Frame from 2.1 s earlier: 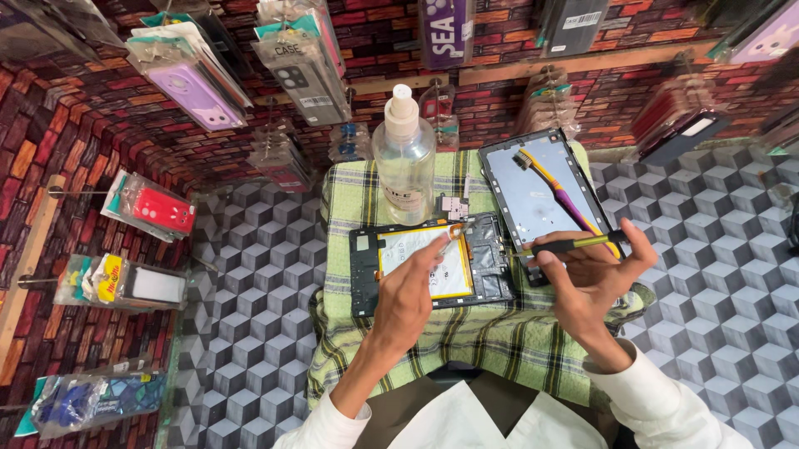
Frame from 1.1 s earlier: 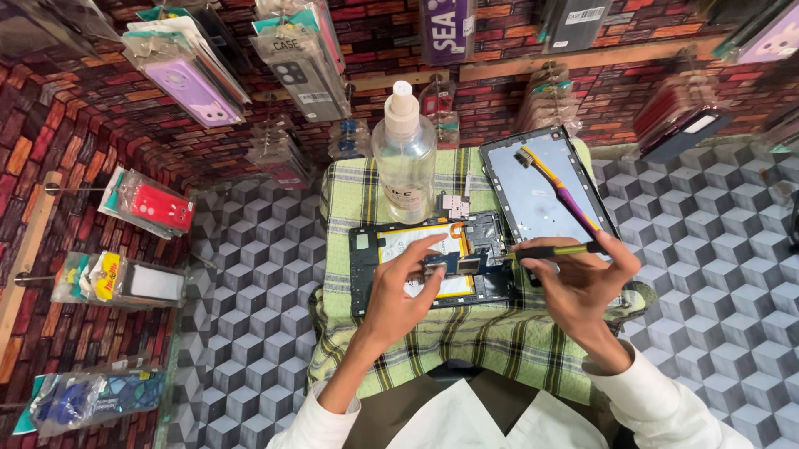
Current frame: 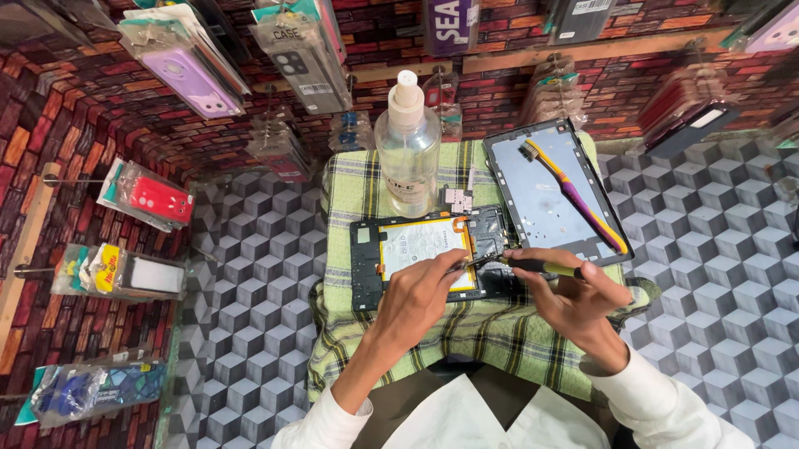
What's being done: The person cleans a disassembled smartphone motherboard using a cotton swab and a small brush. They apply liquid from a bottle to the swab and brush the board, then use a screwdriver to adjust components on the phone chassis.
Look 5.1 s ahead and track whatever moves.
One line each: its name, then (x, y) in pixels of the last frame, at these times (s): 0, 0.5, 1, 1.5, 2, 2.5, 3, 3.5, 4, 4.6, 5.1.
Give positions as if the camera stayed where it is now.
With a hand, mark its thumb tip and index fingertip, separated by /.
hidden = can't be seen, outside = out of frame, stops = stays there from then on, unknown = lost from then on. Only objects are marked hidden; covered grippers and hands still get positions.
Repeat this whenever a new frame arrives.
black and green screwdriver: (539, 266) (531, 278) (524, 292) (528, 293) (530, 287) (534, 273) (543, 259) (528, 280) (527, 269) (529, 266) (514, 286)
right hand: (525, 267)/(578, 263) (504, 273)/(537, 260) (499, 283)/(511, 265) (503, 281)/(517, 264) (504, 279)/(515, 262) (511, 267)/(569, 276) (517, 260)/(578, 246) (506, 271)/(558, 273) (504, 267)/(554, 265) (506, 263)/(562, 264) (493, 275)/(517, 263)

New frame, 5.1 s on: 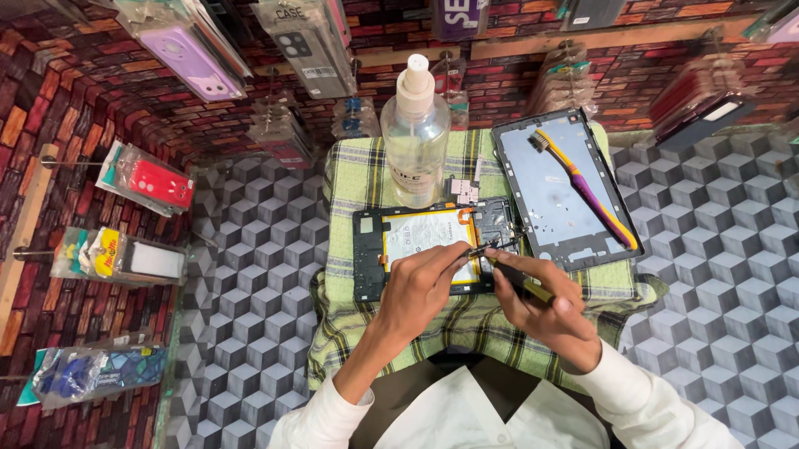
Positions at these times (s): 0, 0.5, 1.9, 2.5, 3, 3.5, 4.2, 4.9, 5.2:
black and green screwdriver: (521, 279) (526, 253) (555, 236) (538, 261) (539, 252) (534, 256) (501, 305) (505, 295) (523, 294)
right hand: (499, 268)/(525, 256) (498, 254)/(556, 247) (530, 242)/(597, 221) (513, 263)/(577, 256) (515, 254)/(574, 246) (510, 257)/(573, 252) (511, 343)/(500, 271) (501, 294)/(514, 298) (513, 285)/(519, 280)

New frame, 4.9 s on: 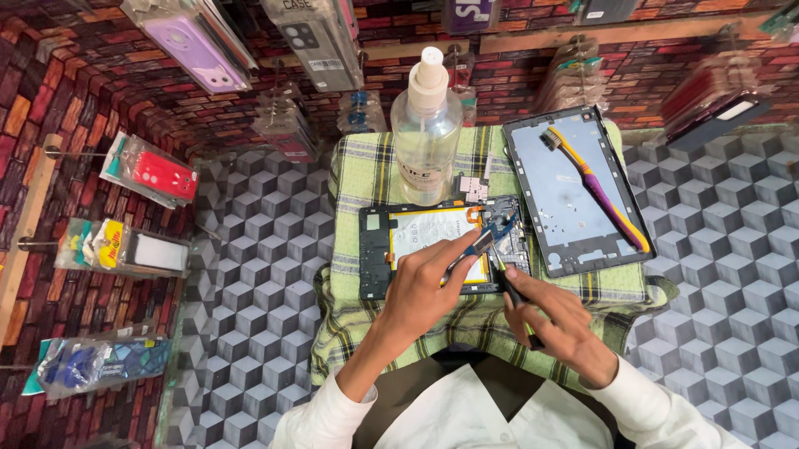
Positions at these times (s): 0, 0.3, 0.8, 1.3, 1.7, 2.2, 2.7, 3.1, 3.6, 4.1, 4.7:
black and green screwdriver: (513, 294) (532, 294) (535, 289) (538, 290) (531, 291) (540, 290) (538, 293) (538, 291) (552, 284) (542, 285) (540, 287)
right hand: (509, 293)/(523, 298) (522, 284)/(529, 280) (528, 281)/(530, 271) (526, 281)/(530, 273) (520, 286)/(519, 276) (527, 285)/(528, 276) (525, 290)/(524, 282) (526, 285)/(528, 280) (544, 275)/(540, 270) (531, 280)/(531, 272) (525, 292)/(535, 278)

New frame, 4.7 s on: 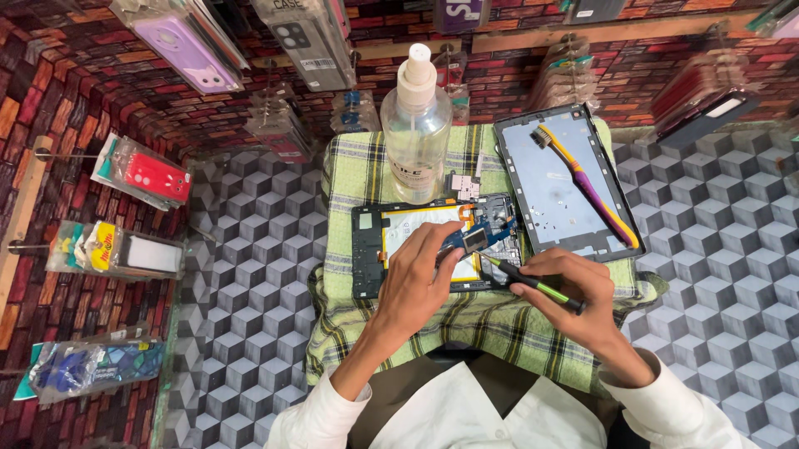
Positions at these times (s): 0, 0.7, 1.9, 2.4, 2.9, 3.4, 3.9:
black and green screwdriver: (532, 282) (543, 278) (547, 274) (546, 279) (538, 287) (524, 291) (505, 306)
left hand: (459, 252)/(457, 225) (459, 255)/(454, 239) (465, 266)/(465, 222) (475, 270)/(464, 227) (477, 275)/(460, 229) (463, 258)/(465, 228) (458, 253)/(463, 217)
right hand: (516, 287)/(527, 272) (524, 279)/(537, 265) (527, 276)/(535, 262) (529, 278)/(536, 264) (523, 283)/(532, 278) (513, 291)/(520, 286) (495, 295)/(500, 295)

